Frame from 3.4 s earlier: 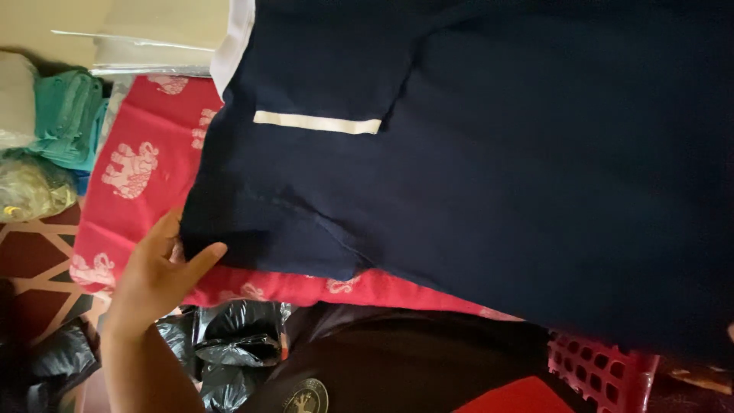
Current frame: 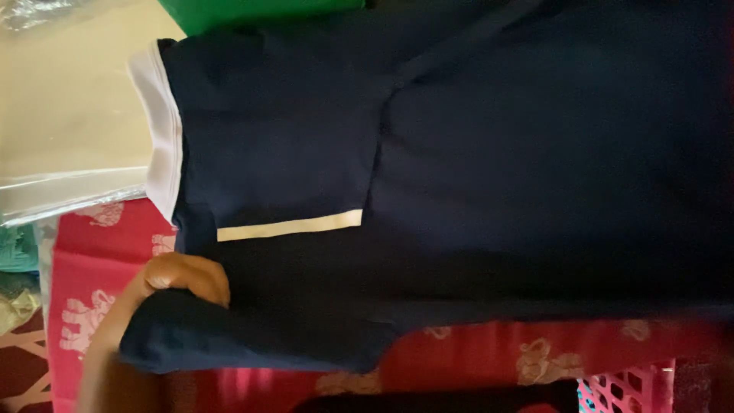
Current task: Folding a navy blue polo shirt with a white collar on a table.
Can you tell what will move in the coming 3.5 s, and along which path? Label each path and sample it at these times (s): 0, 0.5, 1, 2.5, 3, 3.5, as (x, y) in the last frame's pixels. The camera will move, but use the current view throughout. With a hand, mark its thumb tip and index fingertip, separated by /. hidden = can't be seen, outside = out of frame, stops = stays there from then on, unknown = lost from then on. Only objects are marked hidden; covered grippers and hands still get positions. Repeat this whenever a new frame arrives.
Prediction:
navy blue polo shirt with white collar: (447, 178) (451, 190) (421, 181) (436, 192) (446, 200) (433, 187)
left hand: (194, 317)/(217, 317) (200, 317)/(212, 320) (186, 281)/(202, 267) (188, 319)/(223, 300) (152, 384)/(217, 370) (224, 215)/(212, 197)

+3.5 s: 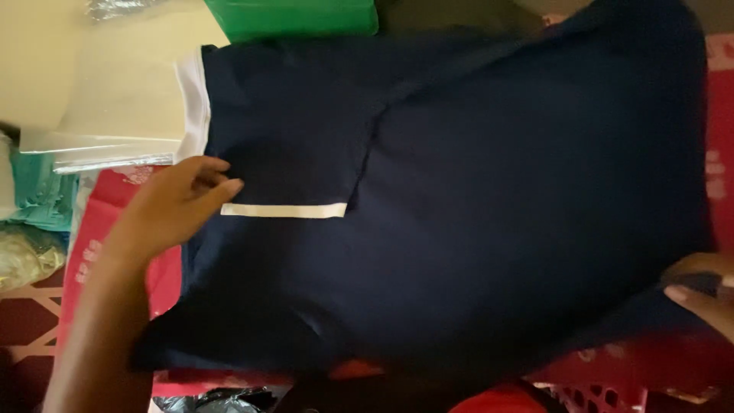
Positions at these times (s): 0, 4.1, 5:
navy blue polo shirt with white collar: (442, 195) (429, 133) (450, 132)
left hand: (235, 186)/(227, 169) (185, 202)/(179, 172) (210, 187)/(195, 219)

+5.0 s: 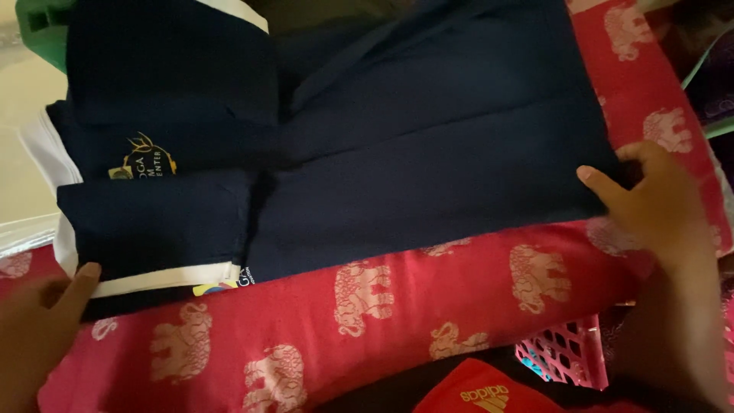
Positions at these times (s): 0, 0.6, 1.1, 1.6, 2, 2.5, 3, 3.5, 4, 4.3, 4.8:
navy blue polo shirt with white collar: (333, 138) (350, 168) (328, 165) (335, 163) (344, 162) (344, 161) (340, 168) (329, 167) (332, 163) (335, 164) (345, 167)
left hand: (93, 264)/(86, 305) (89, 297)/(68, 321) (272, 211)/(248, 201) (265, 200)/(243, 204) (258, 191)/(247, 201) (267, 191)/(255, 183) (339, 248)/(332, 198) stops
right hand: (586, 172)/(618, 158) (569, 142)/(588, 115) (399, 173)/(425, 154) (461, 141)/(501, 136) (524, 126)/(563, 123) (563, 61)/(587, 55) (417, 206)/(419, 185) (561, 94)/(592, 76) (578, 61)/(595, 81) (540, 52)/(564, 65) (588, 40)/(609, 26)

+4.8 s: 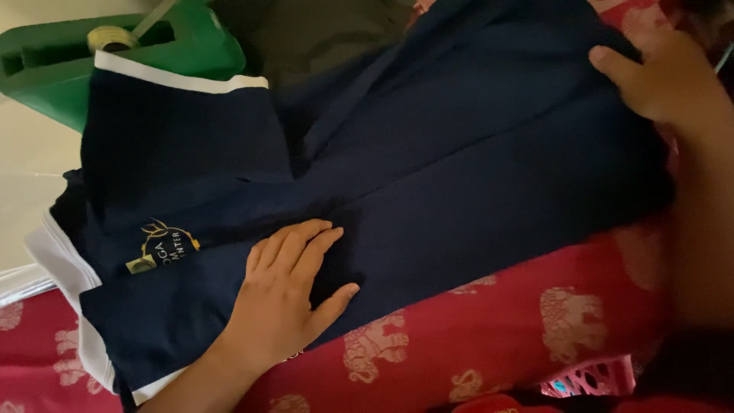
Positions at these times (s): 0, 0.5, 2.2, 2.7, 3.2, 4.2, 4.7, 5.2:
navy blue polo shirt with white collar: (350, 195) (345, 190) (330, 217) (321, 224) (333, 210) (347, 192) stops
left hand: (354, 286)/(340, 233) (347, 286)/(332, 232) (11, 309)/(19, 331) (15, 301)/(38, 316) (32, 311)/outside (175, 284)/(121, 247) (178, 284)/(125, 245) (179, 287)/(131, 246)
right hand: (594, 51)/(613, 35) (617, 76)/(603, 37) (465, 73)/(459, 70) unknown

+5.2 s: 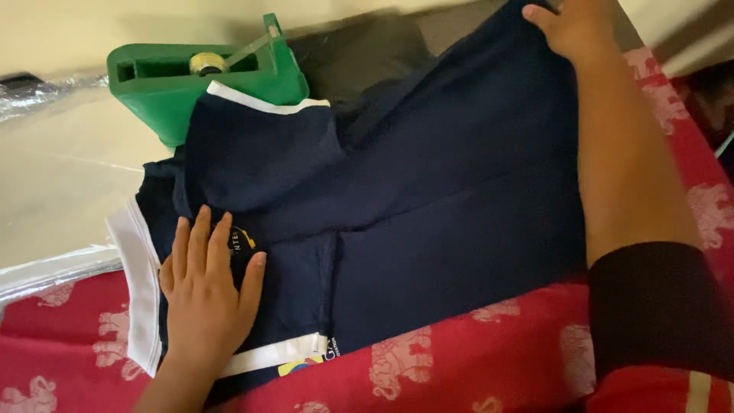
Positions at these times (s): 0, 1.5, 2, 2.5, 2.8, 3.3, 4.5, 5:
navy blue polo shirt with white collar: (390, 212) (369, 213) (372, 233) (386, 228) (382, 231) (392, 234) hidden (319, 263)
left hand: (260, 258)/(227, 216) (159, 350)/(122, 383) (117, 383)/(73, 377) (175, 211)/(152, 211) (200, 179)/(180, 178) (187, 171)/(188, 171) unknown

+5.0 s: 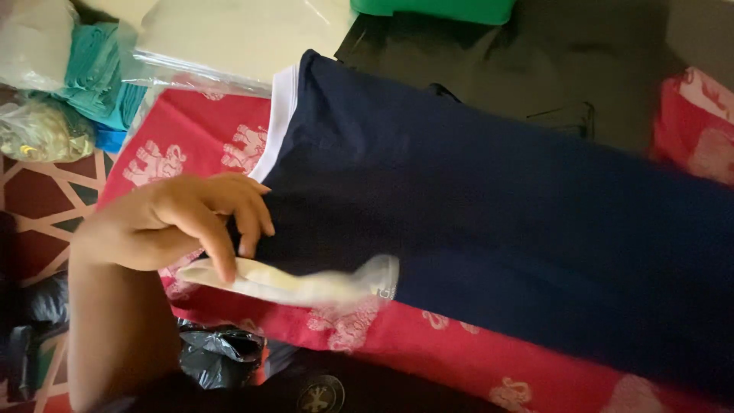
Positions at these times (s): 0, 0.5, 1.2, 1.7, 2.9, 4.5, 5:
navy blue polo shirt with white collar: (493, 218) (505, 237) (521, 242) (518, 242) (533, 237) (484, 232) (453, 231)
left hand: (220, 225)/(226, 281) (299, 198)/(303, 172) (341, 98)/(334, 74) (335, 87)/(322, 57) (320, 141)/(293, 162) (315, 157)/(290, 161) (305, 226)/(273, 241)

